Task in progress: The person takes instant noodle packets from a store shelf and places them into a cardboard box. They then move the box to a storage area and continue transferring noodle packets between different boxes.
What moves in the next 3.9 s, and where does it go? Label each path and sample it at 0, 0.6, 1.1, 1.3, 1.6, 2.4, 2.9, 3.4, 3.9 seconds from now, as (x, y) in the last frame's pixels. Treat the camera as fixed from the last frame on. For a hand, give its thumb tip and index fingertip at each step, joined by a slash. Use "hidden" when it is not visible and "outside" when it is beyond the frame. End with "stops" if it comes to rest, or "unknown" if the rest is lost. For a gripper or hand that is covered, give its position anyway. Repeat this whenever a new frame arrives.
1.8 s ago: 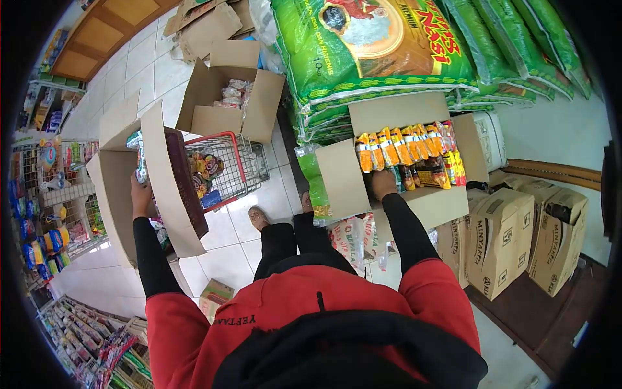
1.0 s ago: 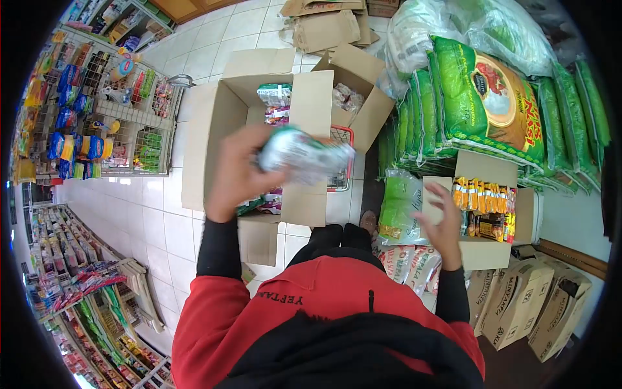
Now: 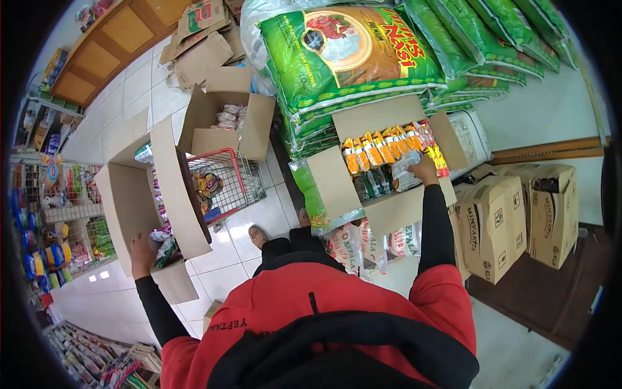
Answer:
green noodle packet: (165, 253) (171, 244) (161, 236) (234, 240) (386, 190) (393, 176) stops
green noodle packet: (144, 154) (144, 154) (144, 154) (144, 154) (144, 154) (144, 154) (144, 154) (156, 164) (235, 253)
left hand: (149, 248)/(142, 227) (172, 252)/(166, 239) (154, 246)/(146, 224) (207, 254)/(203, 225) (146, 218)/(136, 206) (176, 247)/(159, 226) (154, 227)/(154, 213) (152, 175)/(146, 161) (225, 259)/(230, 239)
right hand: (408, 171)/(420, 160) (410, 175)/(425, 163) (247, 231)/(250, 205) (252, 248)/(258, 208) (403, 202)/(400, 188) (403, 180)/(397, 180) (385, 207)/(375, 189) (349, 264)/(346, 250) (259, 265)/(248, 231)

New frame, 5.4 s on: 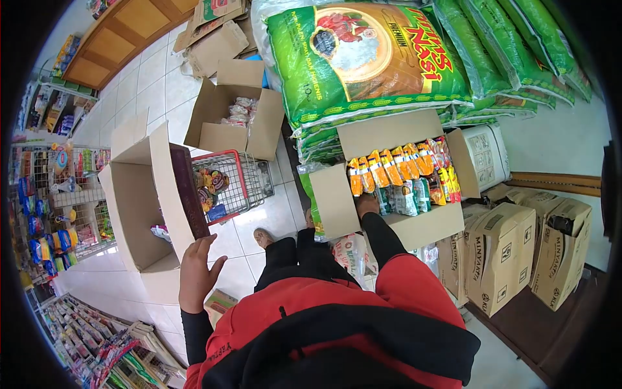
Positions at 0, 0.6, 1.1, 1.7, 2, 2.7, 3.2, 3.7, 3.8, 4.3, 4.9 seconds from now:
large open cardboard box: (151, 202) (143, 216) (153, 212) (151, 206) (138, 219) (150, 201) stops
purple and white noodle packet: (160, 231) (160, 231) (160, 231) (162, 239) (158, 213) (402, 198) stops
purple and white noodle packet: (157, 171) (157, 171) (157, 171) (157, 171) (157, 171) (156, 171) (154, 170) (138, 252) (199, 257) (390, 202) (384, 214)
left hand: (224, 259)/(215, 238) (182, 285)/(157, 267) (192, 282)/(181, 266) (193, 277)/(191, 266) (169, 272)/(160, 257) (166, 158)/(166, 156) (147, 165)/(148, 164) (163, 281)/(164, 278) (194, 287)/(196, 287) (167, 185)/(167, 175) (160, 177)/(163, 172)
right hand: (358, 198)/(360, 199) (396, 206)/(398, 207) (219, 213)/(220, 198) (162, 240)/(161, 231) (149, 224)/(148, 206) (406, 208)/(416, 195) (403, 209)/(415, 200) (176, 278)/(162, 265) (220, 273)/(215, 260) (395, 203)/(405, 196) (388, 230)/(400, 221)

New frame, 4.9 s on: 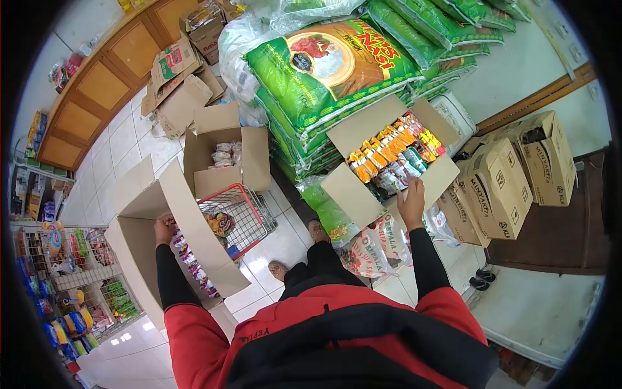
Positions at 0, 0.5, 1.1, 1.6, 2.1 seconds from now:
purple and white noodle packet: (171, 225) (141, 234) (392, 181) (385, 181) (392, 190)
purple and white noodle packet: (179, 240) (179, 240) (179, 240) (176, 242) (160, 226)
left hand: (173, 224)/(174, 219) (126, 245)/(127, 237) (165, 233)/(161, 222) (175, 226)/(175, 223) (146, 227)/(147, 223)
right hand: (400, 193)/(407, 180) (308, 244)/(310, 225) (395, 188)/(403, 177) (385, 191)/(394, 176) (378, 217)/(390, 204)

